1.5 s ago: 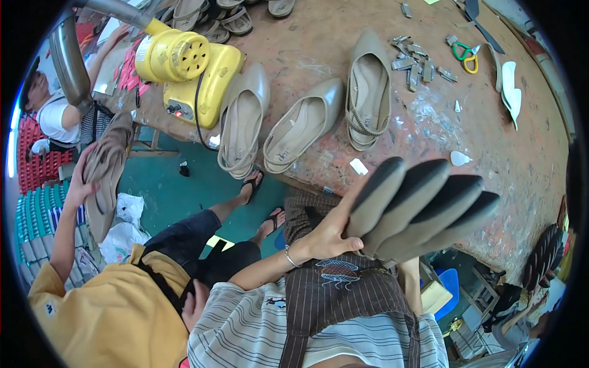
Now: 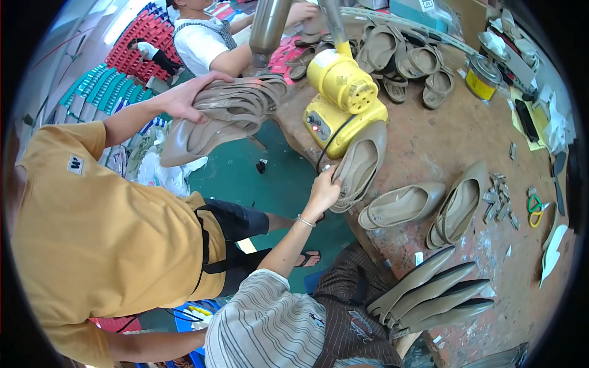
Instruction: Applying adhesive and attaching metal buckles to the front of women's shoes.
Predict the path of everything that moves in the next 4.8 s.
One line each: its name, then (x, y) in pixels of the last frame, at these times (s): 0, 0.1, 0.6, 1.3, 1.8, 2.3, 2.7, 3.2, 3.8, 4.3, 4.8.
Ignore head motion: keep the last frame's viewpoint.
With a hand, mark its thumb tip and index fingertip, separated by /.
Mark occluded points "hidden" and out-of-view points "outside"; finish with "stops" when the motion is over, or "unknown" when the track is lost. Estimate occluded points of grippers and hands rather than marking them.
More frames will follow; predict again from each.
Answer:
small stack of taupe slingback shoes: (360, 166) (360, 166) (360, 165) (360, 166) (360, 168) (362, 159) (361, 164) (362, 165) (370, 157) (388, 173) (398, 166)

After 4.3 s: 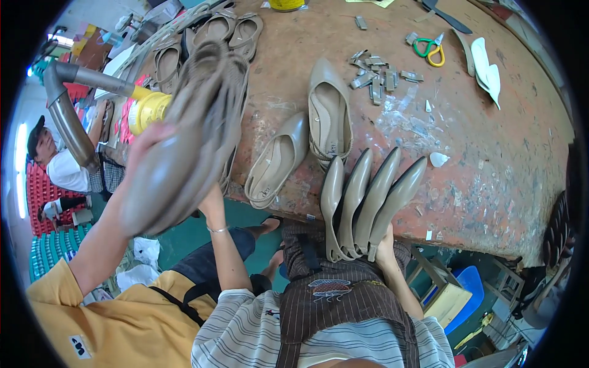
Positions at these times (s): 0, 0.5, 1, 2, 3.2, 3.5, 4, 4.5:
small stack of taupe slingback shoes: (230, 156) (218, 151) (231, 152) stops
bunch of black-soled taupe shoes: (189, 133) (189, 133) (189, 133) (308, 59) (314, 57) (322, 37) (318, 35) (316, 55)
taupe pointed slingback shoe: hidden hidden hidden hidden hidden (283, 17) (265, 23) (264, 24)
left hand: (207, 167)/(197, 164) (227, 167)/(225, 156) (250, 149)/(246, 132) (268, 79)/(263, 76) (246, 67)/(248, 63) (285, 61)/(281, 22) (255, 43)/(252, 34) (238, 52)/(238, 35)

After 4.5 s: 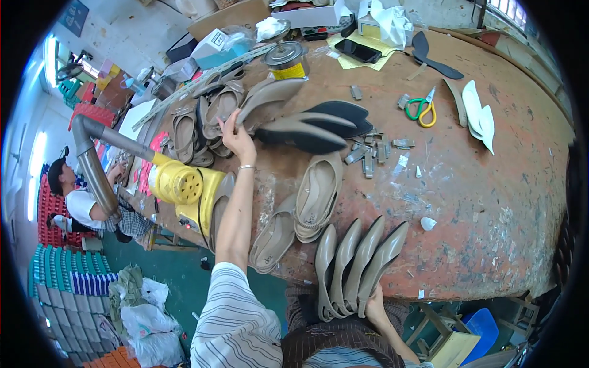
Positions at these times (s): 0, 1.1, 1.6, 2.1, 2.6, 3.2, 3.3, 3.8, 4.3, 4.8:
bunch of four nested taupe shoes: (356, 269) (363, 263) (374, 267) (338, 227) (302, 200) hidden hidden hidden hidden hidden
stack of taupe slingback shoes: (318, 193) (318, 193) (318, 193) (292, 220) (267, 202) stops
taupe pointed slingback shoe: (265, 99) (217, 204) stops
taupe pointed slingback shoe: hidden hidden hidden hidden (302, 192) (353, 247) (346, 244) (397, 247) (370, 256) (368, 252)
left hand: (243, 127)/(242, 111) (205, 232)/(201, 226) (310, 240)/(293, 204) (286, 255)/(276, 251) (271, 243)/(250, 222) (326, 272)/(323, 252) (334, 269)/(329, 246) (348, 290)/(347, 278) (346, 297)/(347, 277) (367, 247)/(367, 238)
right hand: (354, 291)/(356, 276) (365, 284)/(368, 271) (378, 299)/(389, 271) (344, 268)/(361, 236) (320, 219)/(325, 220) (370, 270)/(374, 263) (364, 260)/(367, 257) (406, 271)/(421, 243) (425, 250)/(435, 241) (421, 228)/(427, 218)

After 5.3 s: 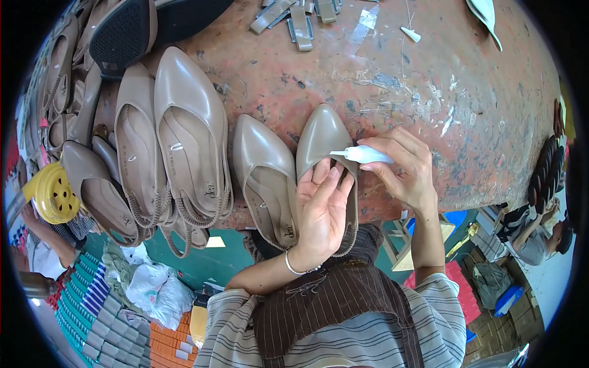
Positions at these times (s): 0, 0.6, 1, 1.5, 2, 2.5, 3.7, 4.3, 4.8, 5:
taupe pointed slingback shoe: (327, 175) (325, 173) (326, 174) (326, 173) (325, 173) (326, 175) (324, 177) (333, 186) (368, 282) hidden
taupe pointed slingback shoe: (265, 181) (265, 181) (265, 181) (265, 181) (265, 181) (265, 181) (265, 181) (265, 181) (265, 181) (266, 197)
small white glue bottle: (364, 155) (356, 153) (356, 153) (355, 152) (399, 137) (446, 104) stops
metal buckle with taupe strap: hidden hidden hidden hidden hidden hidden (325, 146) (340, 156) (408, 269) hidden
left hand: (330, 172)/(330, 161) (333, 176)/(329, 154) (332, 176)/(328, 154) (331, 176)/(328, 157) (330, 177)/(324, 157) (327, 177)/(323, 168) (314, 164)/(330, 149) (335, 157)/(351, 154) (378, 263)/(380, 257) unknown
right hand: (364, 165)/(366, 142) (361, 164)/(365, 145) (361, 163)/(367, 148) (360, 162)/(366, 149) (389, 146)/(390, 131) (458, 132)/(477, 124) (340, 138)/(337, 133) (377, 141)/(381, 140) (339, 187)/(340, 166) (300, 186)/(309, 149)

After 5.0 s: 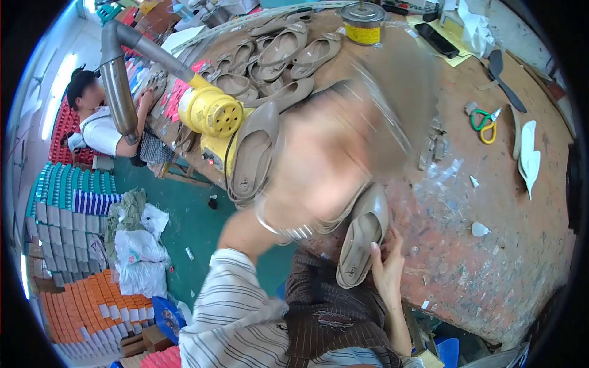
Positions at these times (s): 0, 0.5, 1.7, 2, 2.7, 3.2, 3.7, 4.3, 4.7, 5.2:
taupe pointed slingback shoe: (377, 124) (298, 47) (280, 47) (277, 51) (286, 55) (286, 55) (286, 55) hidden hidden hidden
taupe pointed slingback shoe: (363, 236) (395, 248) (391, 251) (391, 251) (391, 251) (382, 257) (388, 251) (389, 248) stops
small white glue bottle: (480, 229) (480, 229) (480, 229) (480, 229) (480, 229) (480, 231) (426, 248) (413, 245) stops
metal buckle with taupe strap: (387, 106) hidden (286, 31) (283, 36) hidden hidden hidden hidden hidden hidden
left hand: (347, 107)/(353, 103) (289, 67)/(288, 61) (281, 71)/(272, 69) (264, 70)/(261, 69) (396, 222)/(410, 195) (360, 264)/(369, 239) (392, 246)/(395, 238) (391, 246)/(395, 244) stops
right hand: (378, 246)/(395, 228) (403, 266)/(416, 249) (441, 259)/(442, 252) (440, 262)/(440, 256) (449, 273)/(454, 268) (472, 229)/(481, 227) (418, 253)/(426, 245) (409, 255)/(417, 244) stops

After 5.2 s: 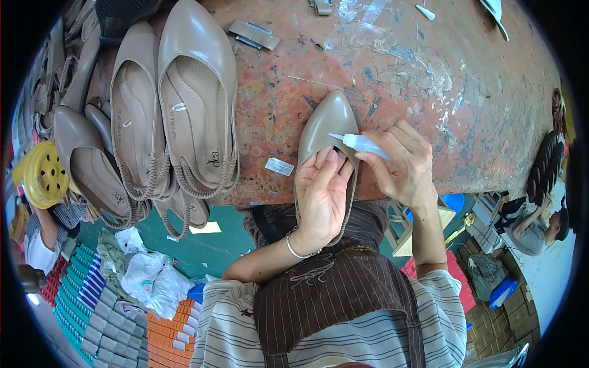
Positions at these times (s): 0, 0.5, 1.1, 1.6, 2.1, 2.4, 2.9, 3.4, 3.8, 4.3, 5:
taupe pointed slingback shoe: (327, 163) (327, 163) (325, 166) (329, 170) (326, 167) (327, 169) (328, 191) hidden hidden hidden hidden
taupe pointed slingback shoe: (198, 99) (198, 99) (198, 99) (198, 99) (198, 99) (198, 99) (198, 99) (198, 99) (197, 93) (144, 251) (319, 177)
small white glue bottle: (362, 144) (373, 146) (441, 104) stops
metal buckle with taupe strap: (254, 35) (254, 35) (254, 35) (259, 29) (336, 132) (329, 132) (343, 153) hidden hidden hidden hidden
left hand: (329, 154)/(336, 149) (330, 155)/(335, 151) (329, 155)/(333, 153) (334, 149)/(336, 151) (326, 148)/(341, 139) (327, 149)/(337, 135) (340, 162)/(352, 162) unknown
right hand: (365, 154)/(370, 139) (374, 156)/(378, 139) (437, 117)/(453, 104) (275, 35)/(275, 22) (349, 127)/(346, 124) (345, 129)/(342, 121) (406, 132)/(405, 134) (318, 147)/(314, 131) (238, 95)/(246, 84) (441, 140)/(456, 132) (432, 109)/(438, 100)

